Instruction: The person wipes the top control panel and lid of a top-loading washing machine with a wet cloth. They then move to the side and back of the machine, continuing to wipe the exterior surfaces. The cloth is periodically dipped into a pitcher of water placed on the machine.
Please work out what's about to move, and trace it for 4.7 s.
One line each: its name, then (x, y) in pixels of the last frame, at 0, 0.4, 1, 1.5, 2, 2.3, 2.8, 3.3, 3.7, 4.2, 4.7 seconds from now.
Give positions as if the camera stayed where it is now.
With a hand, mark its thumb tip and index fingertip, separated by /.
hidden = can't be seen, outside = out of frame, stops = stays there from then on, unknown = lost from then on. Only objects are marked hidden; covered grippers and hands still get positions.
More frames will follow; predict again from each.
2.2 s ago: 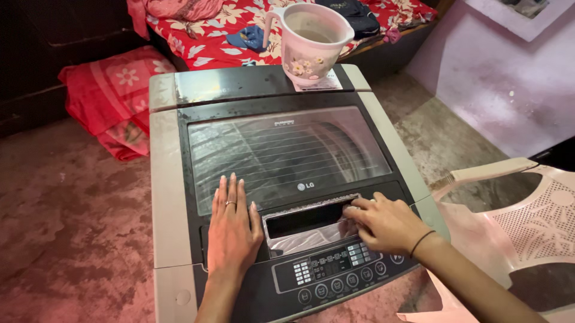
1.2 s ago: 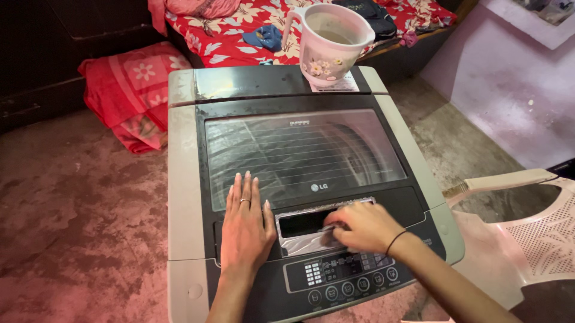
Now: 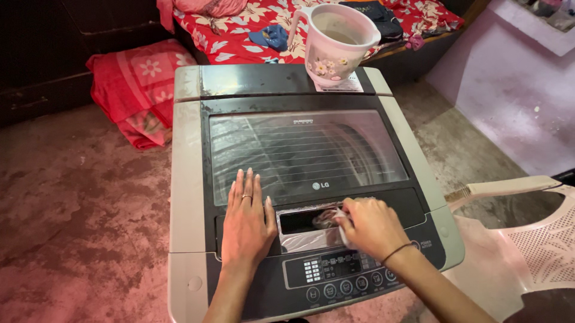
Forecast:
small pale pink patterned cloth: (336, 222) (306, 233) (300, 242) (292, 241) (325, 231) (307, 235) (350, 222) (368, 220) (388, 217) (369, 214) (362, 214)
left hand: (267, 199)/(254, 175) (266, 199)/(253, 175) (267, 200)/(254, 176) (267, 199)/(254, 176) (267, 198)/(254, 175) (266, 198)/(254, 175) (263, 199)/(251, 177) (262, 201)/(250, 178) (281, 212)/(254, 190) (280, 221)/(251, 206) (277, 224)/(249, 211)
right hand: (337, 216)/(348, 215) (313, 222)/(324, 230) (296, 221)/(298, 225) (286, 230)/(288, 219) (328, 226)/(324, 227) (302, 222)/(303, 224) (377, 211)/(365, 207) (368, 226)/(367, 211) (395, 230)/(386, 216) (386, 229)/(371, 226) (382, 225)/(366, 224)

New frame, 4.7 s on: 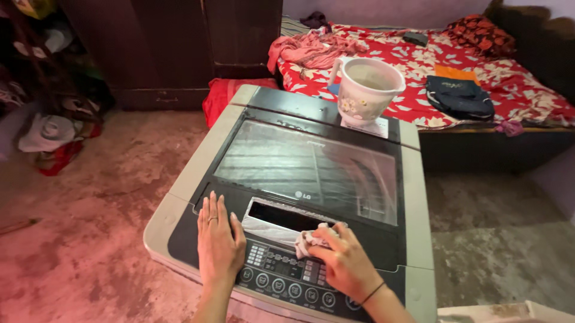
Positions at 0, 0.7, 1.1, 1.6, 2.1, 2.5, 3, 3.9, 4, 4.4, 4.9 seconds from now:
small pale pink patterned cloth: (314, 240) (330, 248) (316, 243) (314, 242) (317, 246) (312, 241) (292, 238) (264, 230) (271, 232) (252, 219) (239, 208)
left hand: (233, 215)/(218, 196) (239, 218)/(221, 196) (239, 219)/(220, 197) (236, 217)/(219, 196) (234, 218)/(218, 197) (228, 217)/(216, 196) (231, 217)/(215, 196) (223, 220)/(212, 197) (222, 219)/(213, 197) (221, 222)/(201, 197) (215, 220)/(195, 200)
right hand: (331, 261)/(312, 251) (348, 266)/(331, 255) (332, 263)/(312, 251) (332, 265)/(312, 250) (335, 262)/(315, 251) (323, 251)/(313, 240) (309, 252)/(295, 244) (281, 243)/(265, 236) (286, 245)/(272, 239) (266, 236)/(251, 228) (252, 226)/(237, 214)

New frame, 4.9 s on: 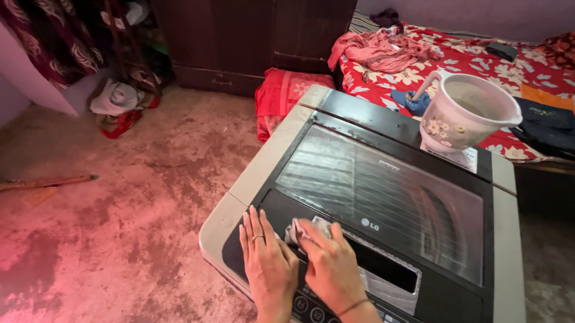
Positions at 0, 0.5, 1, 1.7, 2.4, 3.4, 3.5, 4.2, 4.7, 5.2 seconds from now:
small pale pink patterned cloth: (304, 231) (302, 231) (305, 227) (305, 217) (300, 208) (289, 232) (293, 235) (274, 222) (274, 206) (265, 217)
left hand: (275, 239)/(259, 211) (274, 238)/(256, 211) (274, 239)/(256, 211) (271, 243)/(253, 212) (271, 247)/(249, 217) (267, 232)/(229, 219) (264, 237)/(230, 219) (269, 235)/(235, 221) (269, 242)/(236, 221) (272, 235)/(237, 223)
right hand: (314, 256)/(300, 238) (315, 257)/(299, 234) (304, 247)/(302, 225) (306, 236)/(301, 214) (303, 221)/(300, 211) (300, 252)/(281, 230) (305, 254)/(285, 239) (280, 241)/(271, 239) (278, 221)/(273, 216) (272, 233)/(263, 224)

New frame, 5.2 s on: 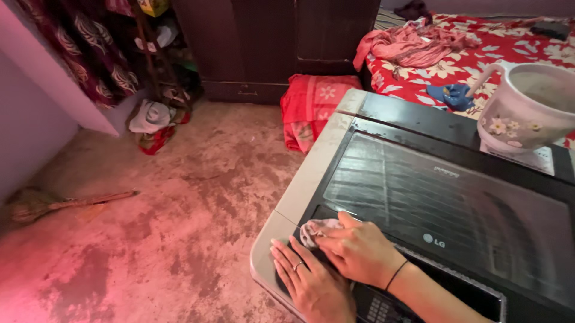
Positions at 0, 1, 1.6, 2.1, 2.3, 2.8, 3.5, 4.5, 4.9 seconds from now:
small pale pink patterned cloth: (317, 231) (327, 205) (302, 199) (291, 206) (296, 189) (309, 170) (310, 220) (260, 239) (281, 225)
left hand: (325, 250)/(289, 239) (319, 257)/(290, 237) (325, 250)/(290, 233) (325, 248)/(291, 231) (324, 250)/(290, 233) (322, 251)/(290, 233) (319, 243)/(289, 225) (257, 238)/(243, 226) (280, 227)/(274, 196)
right hand: (326, 249)/(316, 239) (328, 221)/(326, 213) (306, 212)/(304, 207) (302, 223)/(297, 216) (303, 200)/(301, 195) (311, 181)/(316, 182) (315, 230)/(317, 229) (337, 231)/(344, 212) (332, 249)/(352, 223)

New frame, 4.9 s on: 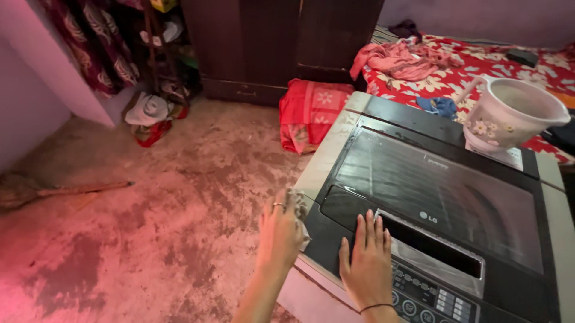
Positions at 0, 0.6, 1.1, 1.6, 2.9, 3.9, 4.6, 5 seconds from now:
small pale pink patterned cloth: (297, 218) (302, 205) (304, 214) (296, 217) (293, 206) (298, 207) (288, 217) (288, 205)
left hand: (297, 220)/(291, 190) (309, 221)/(310, 201) (302, 237)/(312, 219) (295, 236)/(306, 219) (301, 221)/(306, 203) (307, 222)/(313, 205) (301, 240)/(306, 221) (302, 221)/(307, 203)
right hand: (344, 241)/(363, 217) (357, 250)/(375, 223) (352, 254)/(372, 229) (350, 251)/(368, 227) (351, 254)/(370, 231) (351, 252)/(368, 230) (357, 251)/(367, 230) (357, 252)/(369, 231)

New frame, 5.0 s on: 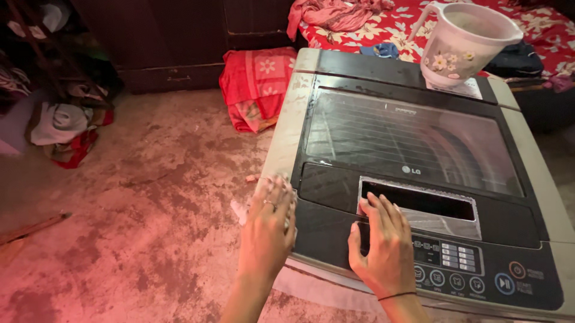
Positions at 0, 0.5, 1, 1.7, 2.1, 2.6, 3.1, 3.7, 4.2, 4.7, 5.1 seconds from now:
small pale pink patterned cloth: (268, 197) (292, 206) (299, 214) (292, 214) (291, 210) (281, 207) (297, 212) (300, 214) (311, 222) (338, 231) (344, 232)
left hand: (288, 211)/(289, 189) (316, 226)/(320, 205) (325, 237)/(327, 216) (309, 237)/(315, 215) (316, 226)/(317, 208) (300, 223)/(299, 203) (317, 226)/(317, 204) (320, 223)/(321, 204) (335, 247)/(340, 225) (369, 253)/(367, 230) (373, 254)/(368, 228)
right hand: (356, 227)/(364, 202) (357, 227)/(364, 202) (359, 229)/(364, 203) (361, 232)/(364, 203) (369, 233)/(363, 204) (367, 234)/(361, 205) (370, 230)/(365, 203) (422, 244)/(417, 210) (458, 251)/(462, 214) (459, 255)/(463, 215) (456, 256)/(464, 216)

